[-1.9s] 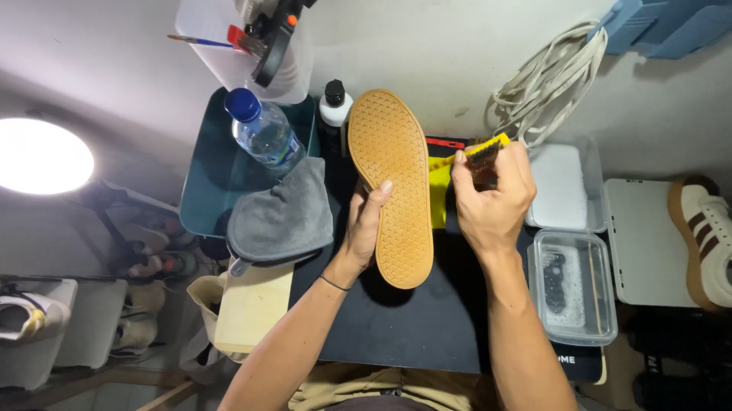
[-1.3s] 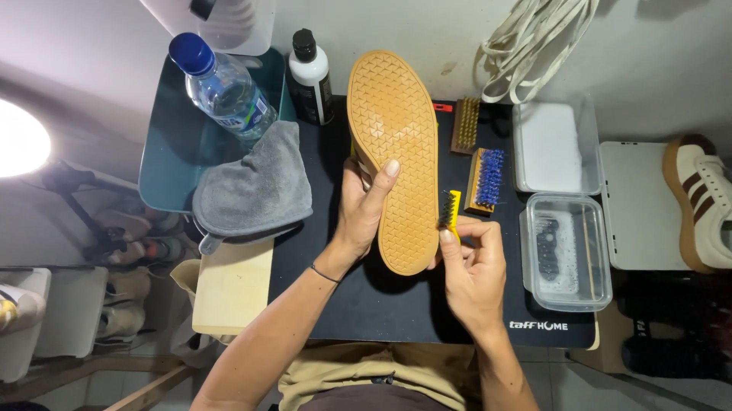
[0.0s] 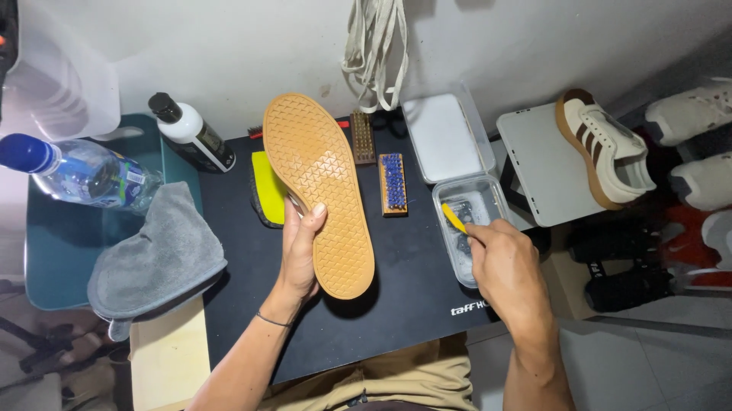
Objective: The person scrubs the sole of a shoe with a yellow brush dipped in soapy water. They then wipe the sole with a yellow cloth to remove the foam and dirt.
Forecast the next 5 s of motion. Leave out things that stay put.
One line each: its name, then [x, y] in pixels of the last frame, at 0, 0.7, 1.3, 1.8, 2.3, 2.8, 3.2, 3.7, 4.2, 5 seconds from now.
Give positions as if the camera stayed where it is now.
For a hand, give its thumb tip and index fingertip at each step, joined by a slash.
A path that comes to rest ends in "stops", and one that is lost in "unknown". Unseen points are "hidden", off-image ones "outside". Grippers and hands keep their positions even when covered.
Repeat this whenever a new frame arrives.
white sneaker with brown stripes and gum sole: [326, 194] [299, 186] [305, 187] [309, 190] [309, 191] [307, 189] [312, 189] [344, 198] [342, 199] [292, 182]
yellow long-handled brush: [470, 236] [481, 233] [463, 239] [473, 249] [473, 249] [473, 249] [473, 249] [472, 245] [476, 248] [410, 243]
wooden brush with blue bristles: [393, 184] [393, 184] [393, 184] [393, 184] [389, 140] [387, 133] stops
left hand: [323, 204]/[305, 167] [295, 200]/[293, 170] [303, 203]/[297, 174] [309, 199]/[289, 164] [310, 199]/[286, 162] [305, 197]/[287, 161] [307, 203]/[307, 168] [339, 209]/[326, 169] [339, 209]/[325, 169] [291, 200]/[285, 170]
right hand: [470, 238]/[464, 230] [482, 235]/[475, 220] [460, 236]/[457, 221] [380, 241]/[377, 227] [372, 202]/[378, 176] [355, 239]/[371, 194] [377, 279]/[374, 252] [471, 248]/[473, 240] [472, 245]/[469, 233] [413, 251]/[408, 241]

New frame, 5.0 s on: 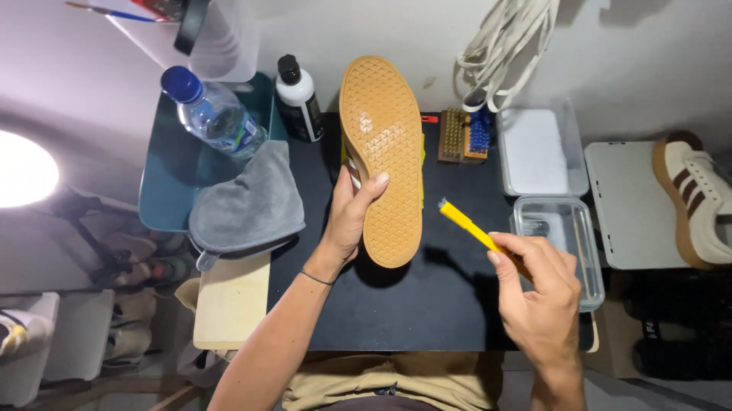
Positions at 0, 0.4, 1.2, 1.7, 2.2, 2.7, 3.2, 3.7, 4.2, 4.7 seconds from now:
white sneaker with brown stripes and gum sole: [387, 160] [371, 154] [377, 150] [380, 151] [377, 152] [384, 153] [388, 154] [392, 154] [389, 155] [386, 153]
yellow long-handled brush: [494, 244] [455, 243] [443, 241] [445, 238] [460, 227] [460, 227] [448, 237] [456, 226] [479, 202] [465, 210]
left hand: [385, 177]/[380, 147] [363, 167]/[366, 144] [372, 165]/[372, 138] [374, 166]/[374, 140] [373, 167]/[371, 142] [380, 168]/[377, 142] [383, 170]/[380, 146] [385, 171]/[384, 147] [386, 170]/[383, 143] [379, 161]/[379, 138]
right hand: [495, 254]/[492, 242] [425, 239]/[446, 245] [401, 240]/[422, 248] [404, 236]/[419, 245] [423, 220]/[436, 233] [424, 220]/[436, 234] [406, 235]/[421, 246] [414, 223]/[432, 234] [427, 205]/[444, 209] [417, 217]/[430, 217]

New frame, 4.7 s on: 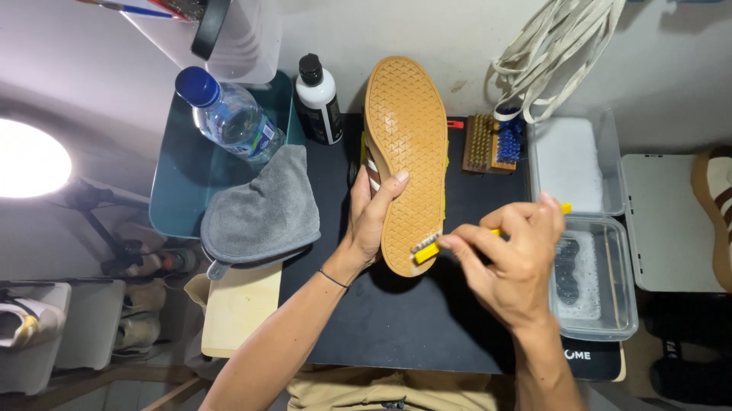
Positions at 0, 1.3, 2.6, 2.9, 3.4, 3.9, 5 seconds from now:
white sneaker with brown stripes and gum sole: [409, 166] [414, 191] [415, 276] [406, 275] [430, 263] [397, 276] [408, 274]
yellow long-handled brush: [494, 232] [493, 245] [459, 256] [471, 259] [485, 260] [487, 205] [475, 172]
left hand: [403, 175]/[402, 148] [409, 194]/[412, 174] [403, 240]/[430, 248] [382, 207]/[422, 228] [336, 179]/[361, 151] [409, 162]/[424, 177] [393, 162]/[420, 174]
right hand: [441, 236]/[455, 237] [442, 247]/[462, 254] [436, 311]/[411, 238] [436, 316]/[422, 250] [418, 289]/[456, 253] [471, 202]/[474, 197] [423, 176]/[442, 180]

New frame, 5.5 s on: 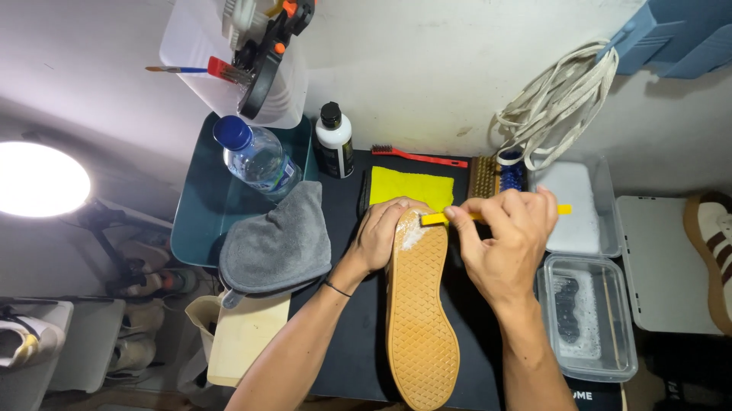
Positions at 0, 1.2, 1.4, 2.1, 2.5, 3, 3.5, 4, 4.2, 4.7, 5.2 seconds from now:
yellow long-handled brush: [495, 215] [462, 216] [488, 201] [468, 197] [469, 198] [456, 221] [463, 233] [464, 229] [459, 228] [473, 229] [494, 222]
right hand: [447, 209]/[464, 216] [427, 216]/[440, 218] [440, 204]/[453, 206] [419, 203]/[434, 206] [418, 205]/[434, 206] [408, 235]/[419, 232] [418, 241]/[429, 238] [418, 235]/[431, 235] [413, 235]/[425, 234] [427, 235]/[438, 235] [446, 221]/[461, 224]

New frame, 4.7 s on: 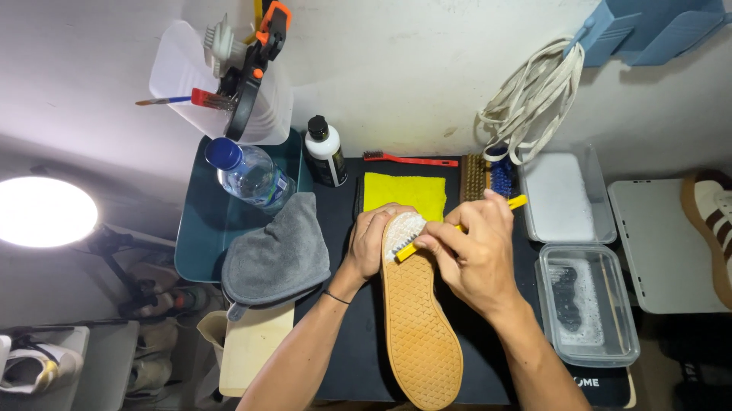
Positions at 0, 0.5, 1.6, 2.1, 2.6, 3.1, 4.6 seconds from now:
yellow long-handled brush: [461, 227] [481, 218] [467, 253] [454, 248] [448, 249] [467, 233] [478, 197]
right hand: [417, 237]/[428, 235] [434, 221]/[449, 222] [422, 244]/[430, 249] [409, 243]/[422, 249] [401, 251]/[416, 257] [421, 234]/[434, 238] [430, 198]/[445, 204]

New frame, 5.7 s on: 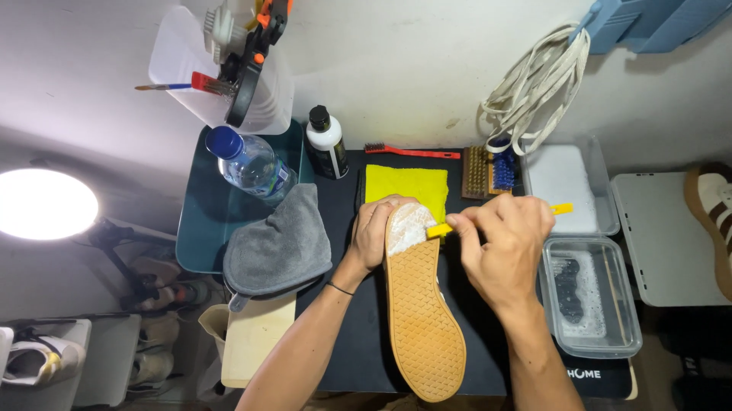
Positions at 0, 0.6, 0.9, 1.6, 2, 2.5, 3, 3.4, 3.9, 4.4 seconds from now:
yellow long-handled brush: [499, 219] [485, 236] [480, 247] [501, 249] [484, 254] [478, 240] [467, 226] [460, 215] [457, 228] [469, 245]
right hand: [450, 213]/[463, 224] [439, 224]/[452, 235] [431, 233]/[445, 241] [459, 229]/[471, 243] [438, 242]/[449, 250] [429, 229]/[445, 241] [419, 221]/[433, 229] [408, 214]/[422, 219] [404, 227]/[421, 234] [420, 240]/[433, 241]

